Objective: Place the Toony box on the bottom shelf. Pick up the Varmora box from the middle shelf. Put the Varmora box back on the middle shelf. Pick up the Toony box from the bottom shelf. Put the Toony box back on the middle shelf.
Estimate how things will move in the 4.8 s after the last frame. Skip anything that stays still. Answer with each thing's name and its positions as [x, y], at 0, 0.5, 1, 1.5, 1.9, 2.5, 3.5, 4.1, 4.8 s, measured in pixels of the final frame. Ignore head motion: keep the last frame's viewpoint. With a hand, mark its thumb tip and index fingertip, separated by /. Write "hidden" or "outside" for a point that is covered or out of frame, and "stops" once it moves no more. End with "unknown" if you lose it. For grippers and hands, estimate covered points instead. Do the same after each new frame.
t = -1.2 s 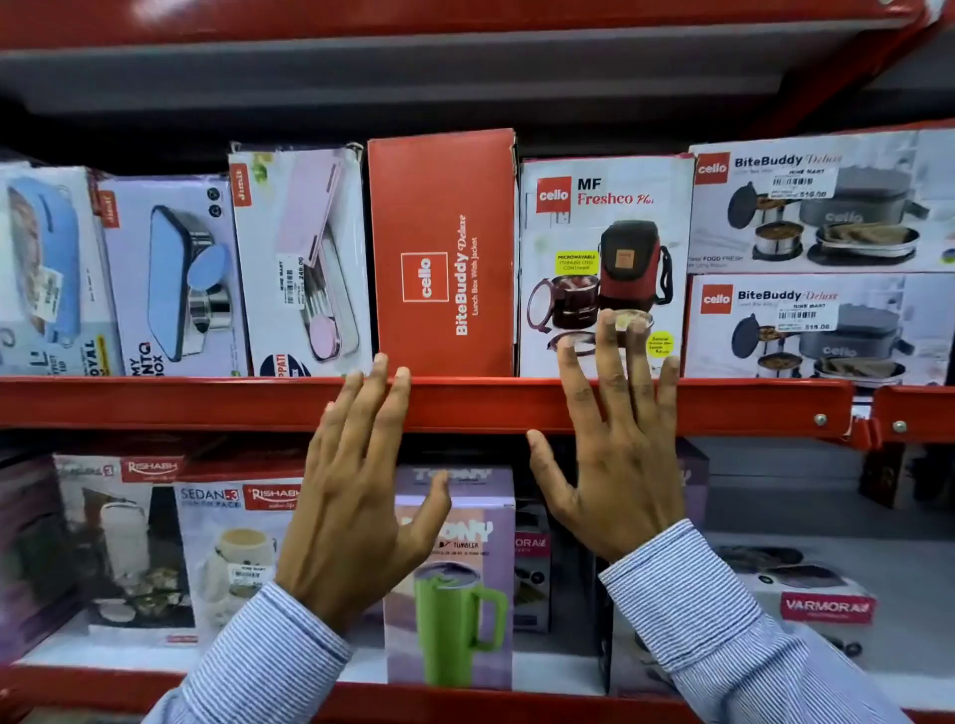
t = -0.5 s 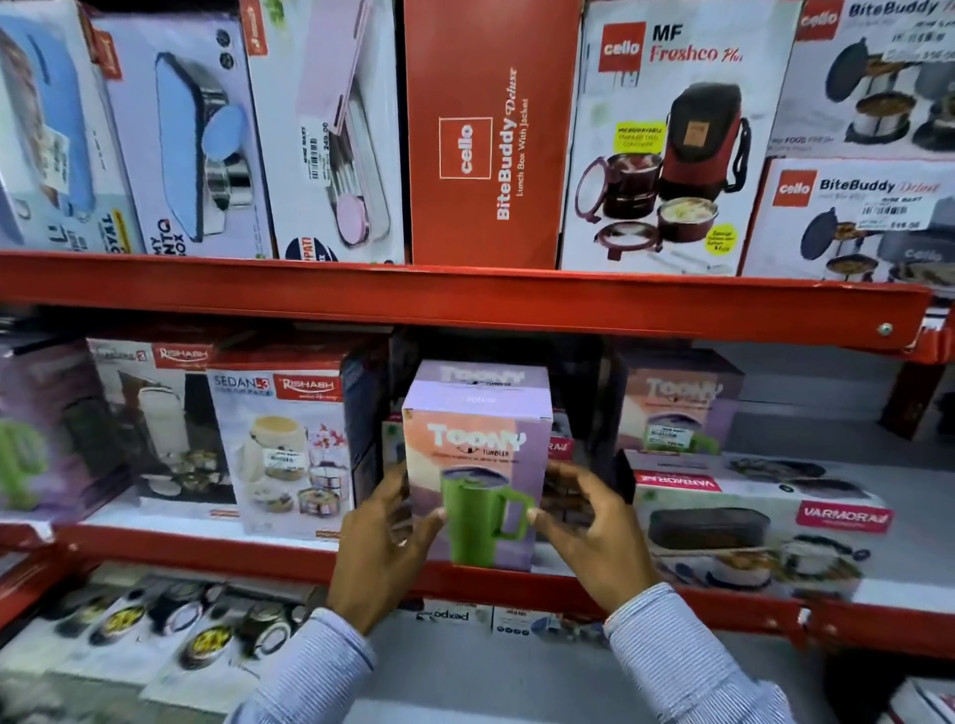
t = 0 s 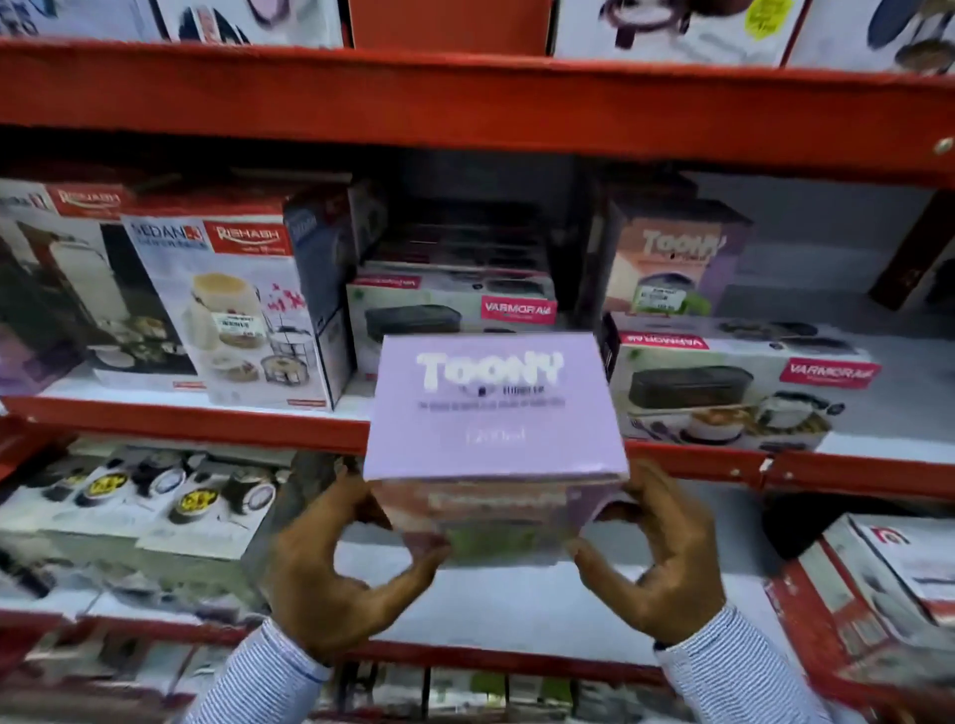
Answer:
purple Toony tumbler box: [492, 448] [500, 570] [521, 546] [521, 546] [521, 546] [521, 546] [521, 546] [517, 570] [646, 480]
white and pink Varmora lunchbox box: [734, 385] [734, 385] [734, 385] [742, 384] [724, 316] [456, 358] [441, 370] stops
left hand: [434, 543]/[397, 507] [470, 609]/[464, 572] [470, 497]/[476, 471] [640, 414]/[624, 361] [604, 358]/[558, 287] [391, 395]/[349, 349] [363, 460]/[329, 419] [482, 619]/[471, 549] [590, 556]/[537, 451]
right hand: [576, 531]/[586, 470] [542, 606]/[549, 563] [676, 517]/[682, 493] [834, 414]/[848, 382] [841, 371]/[863, 318] [570, 389]/[577, 353] [613, 461]/[612, 444] [562, 628]/[554, 565] [711, 552]/[738, 479]

